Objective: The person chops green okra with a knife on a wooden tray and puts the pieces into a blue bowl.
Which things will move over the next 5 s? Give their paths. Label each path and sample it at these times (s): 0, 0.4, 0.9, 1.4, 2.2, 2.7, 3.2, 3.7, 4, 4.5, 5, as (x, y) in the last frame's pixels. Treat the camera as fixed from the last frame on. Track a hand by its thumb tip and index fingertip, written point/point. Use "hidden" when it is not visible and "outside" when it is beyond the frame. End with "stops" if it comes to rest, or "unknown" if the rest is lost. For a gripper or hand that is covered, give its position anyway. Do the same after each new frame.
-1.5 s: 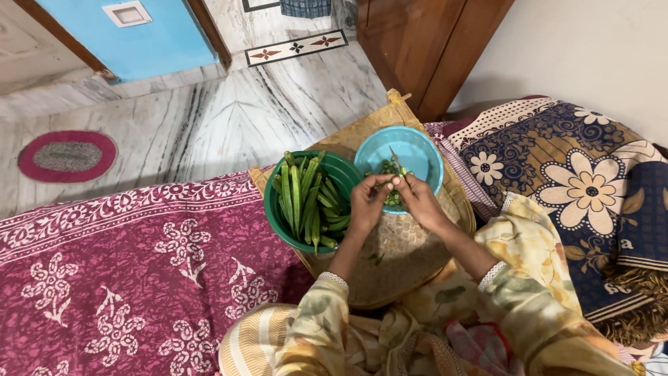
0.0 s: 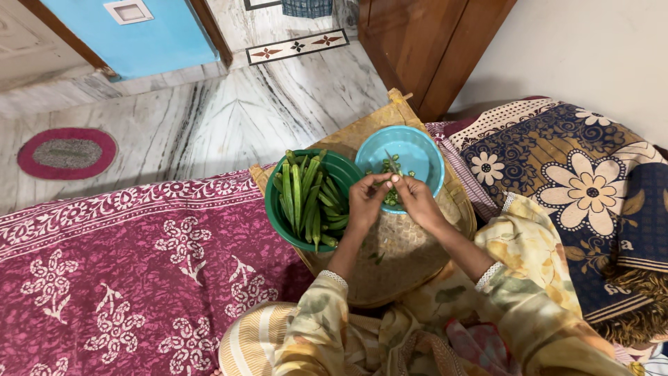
right hand: (395, 179)/(389, 192) (396, 180)/(392, 188) (404, 178)/(404, 198) (404, 176)/(409, 200) (402, 179)/(402, 198) (400, 179)/(401, 191) (401, 179)/(399, 198) (397, 181)/(400, 191) (398, 181)/(397, 193) (398, 180)/(396, 197) (397, 180)/(398, 191)

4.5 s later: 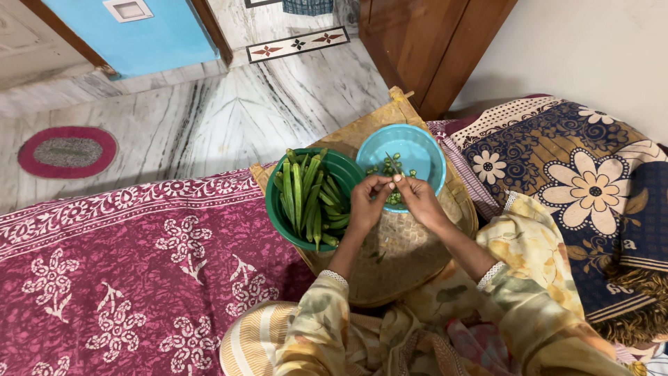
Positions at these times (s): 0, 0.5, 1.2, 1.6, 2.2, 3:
small kitchen knife with wooden handle: (401, 179) (403, 176) (404, 177) (402, 179) (413, 165) (419, 181)
left hand: (393, 184)/(392, 182) (391, 184)/(391, 181) (394, 184)/(394, 181) (395, 185)/(394, 181) (389, 189)/(388, 184) (395, 223)/(392, 218)
right hand: (398, 178)/(395, 195) (397, 179)/(398, 189) (400, 178)/(398, 193) (399, 181)/(394, 193) (410, 162)/(406, 175) (420, 153)/(414, 175)

